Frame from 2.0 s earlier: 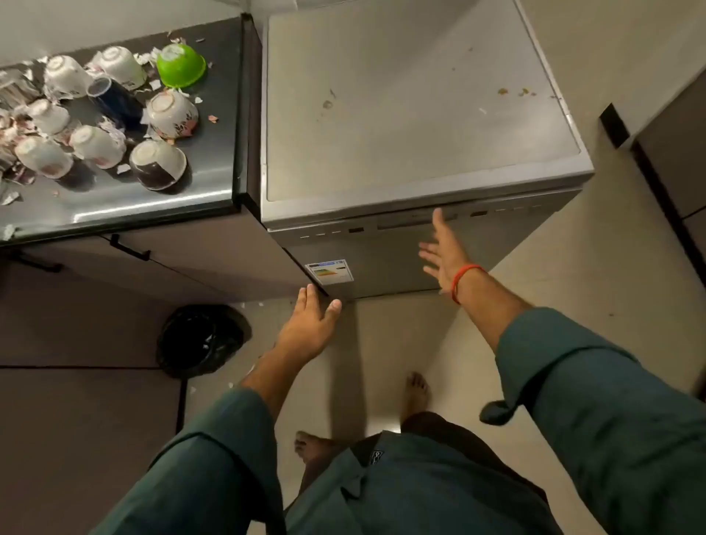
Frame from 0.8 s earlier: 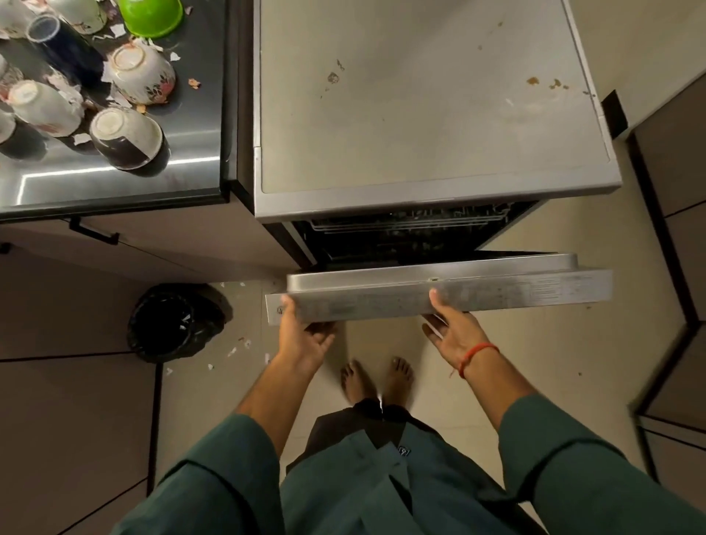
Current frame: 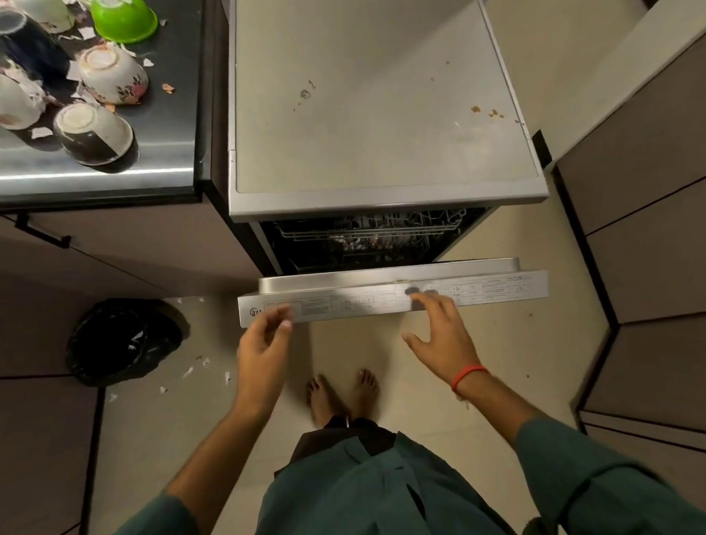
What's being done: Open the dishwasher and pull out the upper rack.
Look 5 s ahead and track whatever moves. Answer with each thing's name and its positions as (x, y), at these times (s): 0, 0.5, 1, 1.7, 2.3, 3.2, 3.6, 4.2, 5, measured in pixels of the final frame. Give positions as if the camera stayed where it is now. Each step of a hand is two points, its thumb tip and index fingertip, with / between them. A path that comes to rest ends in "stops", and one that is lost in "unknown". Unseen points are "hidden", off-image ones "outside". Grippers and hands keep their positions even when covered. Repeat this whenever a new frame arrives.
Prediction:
silver dishwasher door: (388, 287) (386, 287) (391, 303) (402, 340) (395, 351) (389, 374) (382, 371) (371, 380) (369, 377)
left hand: (286, 322)/(290, 305) (314, 344)/(317, 295) (326, 370)/(323, 324) (346, 430)/(334, 384) (344, 443)/(339, 394) (357, 493)/(346, 460) (358, 505)/(344, 460) (353, 502)/(342, 463) (358, 472)/(350, 454)
right hand: (404, 335)/(411, 295) (417, 346)/(418, 278) (430, 375)/(422, 315) (441, 437)/(429, 370) (415, 434)/(415, 373) (407, 484)/(409, 432) (405, 500)/(404, 452) (395, 473)/(400, 449) (396, 471)/(398, 452)

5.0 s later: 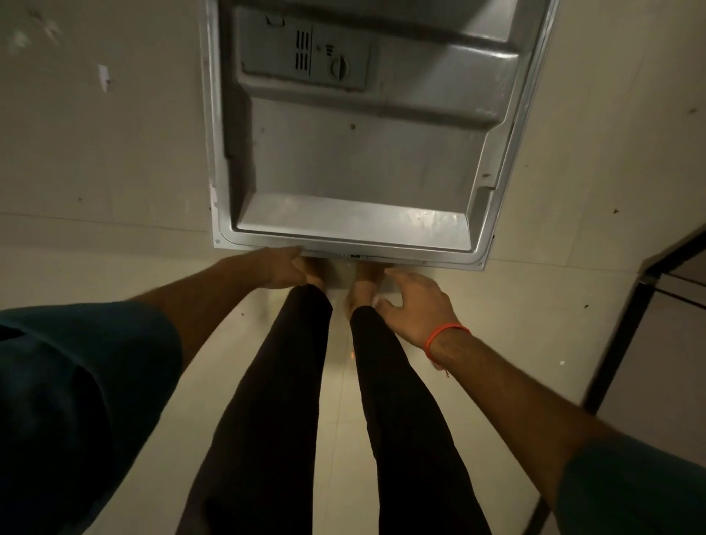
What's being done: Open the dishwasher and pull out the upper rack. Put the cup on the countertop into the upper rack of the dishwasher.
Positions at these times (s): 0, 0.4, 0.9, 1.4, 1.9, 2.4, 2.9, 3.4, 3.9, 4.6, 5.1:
left hand: (308, 281)/(303, 250) (277, 239)/(271, 202) (358, 108)/(335, 83) unknown
right hand: (376, 297)/(387, 268) (378, 263)/(394, 229) (452, 147)/(466, 124) outside unknown

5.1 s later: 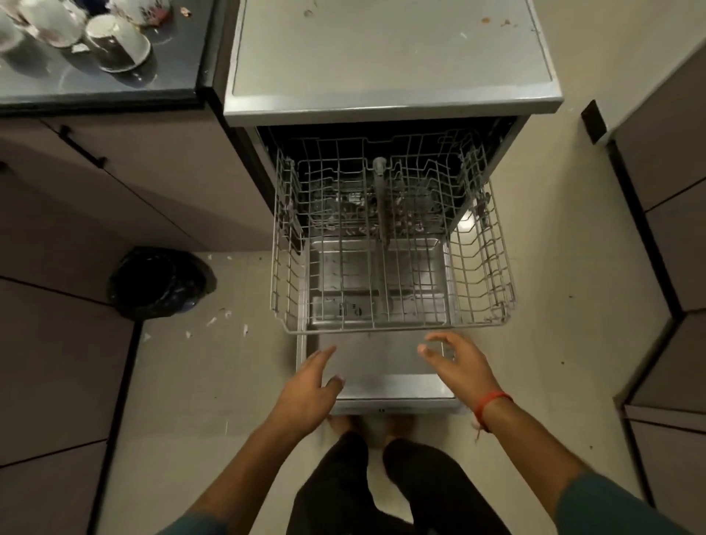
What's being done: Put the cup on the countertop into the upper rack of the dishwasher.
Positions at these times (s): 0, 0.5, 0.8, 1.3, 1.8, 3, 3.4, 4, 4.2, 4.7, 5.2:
dark brown and white patterned cup: (117, 43) (117, 43) (117, 43) (117, 43) (117, 43) (117, 43) (117, 43) (116, 40) (115, 38) (106, 18) (136, 4)
left hand: (342, 371)/(333, 341) (308, 365)/(297, 327) (240, 351)/(236, 310) outside outside outside outside/(22, 25) (46, 12)/(74, 13) (44, 10)/outside outside outside
right hand: (421, 347)/(424, 339) (413, 313)/(412, 303) (347, 305)/(348, 295) (101, 333)/(114, 319) outside (45, 84)/(58, 75) (81, 32)/(84, 13) (94, 49)/(133, 16) (92, 53)/(132, 15) (72, 21)/(126, 8) (105, 16)/outside

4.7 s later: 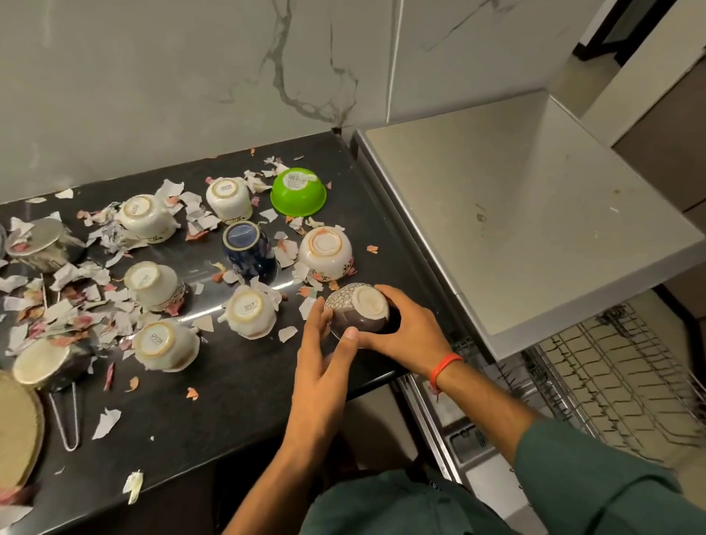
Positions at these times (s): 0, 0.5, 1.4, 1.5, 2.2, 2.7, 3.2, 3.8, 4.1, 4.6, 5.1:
dark brown and white patterned cup: (357, 309) (435, 305) (681, 405) (690, 414) (664, 408) (635, 399) (618, 397) (613, 402) (636, 402) (628, 403) (628, 403)
left hand: (352, 330)/(321, 292) (478, 346)/(431, 281) outside outside outside (702, 414)/(670, 391) (663, 406)/(645, 391) (667, 399)/(639, 377) (694, 401)/(664, 374) outside (681, 332)/(651, 291)
right hand: (350, 337)/(369, 288) (435, 339)/(461, 289) (689, 418)/outside (700, 425)/outside (668, 409)/outside (647, 400)/(669, 393) (623, 393)/(647, 390) (628, 395)/(656, 396) (659, 400)/(679, 400) outside (679, 338)/(697, 321)

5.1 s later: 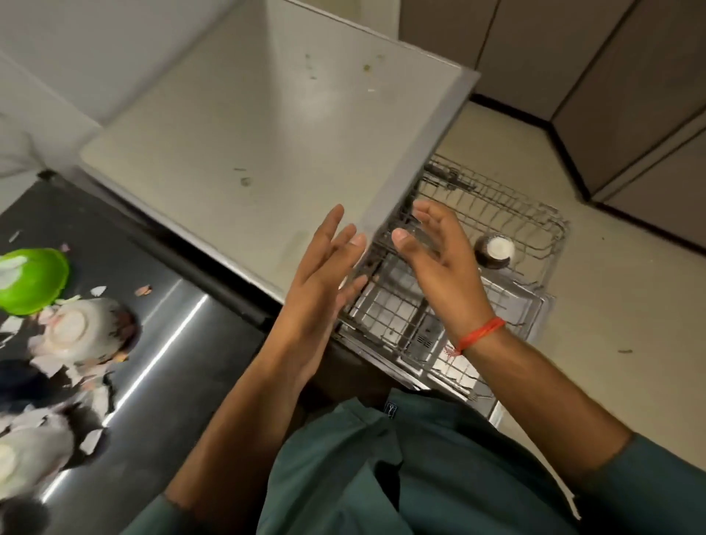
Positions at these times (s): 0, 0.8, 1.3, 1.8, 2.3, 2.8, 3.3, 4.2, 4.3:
white cup with red floral print: (86, 330) (86, 330) (88, 327) (90, 327) (91, 316) (108, 297) (219, 256) (408, 234) (406, 226)
left hand: (368, 239)/(349, 201) outside (30, 364)/(18, 352) (53, 364)/(31, 355) (37, 351)/(9, 339) (63, 304)/(40, 287) (199, 257)/(174, 233) (425, 250)/(411, 209) (418, 245)/(411, 200)
right hand: (397, 231)/(413, 199) (87, 349)/(84, 304) (81, 361)/(61, 308) (86, 365)/(71, 303) (75, 362)/(75, 289) (67, 345)/(93, 265) (201, 295)/(215, 223) (394, 257)/(418, 205) (392, 248)/(418, 199)

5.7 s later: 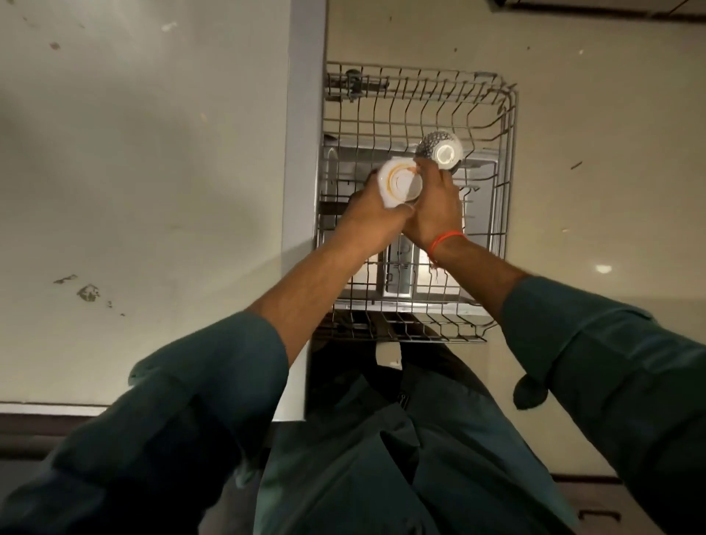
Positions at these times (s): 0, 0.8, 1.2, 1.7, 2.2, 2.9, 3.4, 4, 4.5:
white cup with red floral print: (400, 183) (389, 144) (384, 147) (378, 149) (382, 156) (382, 156) (382, 156) (382, 156) hidden
left hand: (415, 212)/(399, 172) (402, 158)/(388, 148) (400, 160)/(382, 149) (392, 149)/(382, 151) (408, 160)/(388, 142) (372, 233)/(300, 186) outside/(82, 514) outside outside
right hand: (388, 207)/(412, 167) (393, 163)/(404, 129) (387, 163)/(400, 128) (385, 179)/(397, 139) (408, 160)/(425, 127) (388, 168)/(388, 107) (188, 416)/(143, 356) outside outside

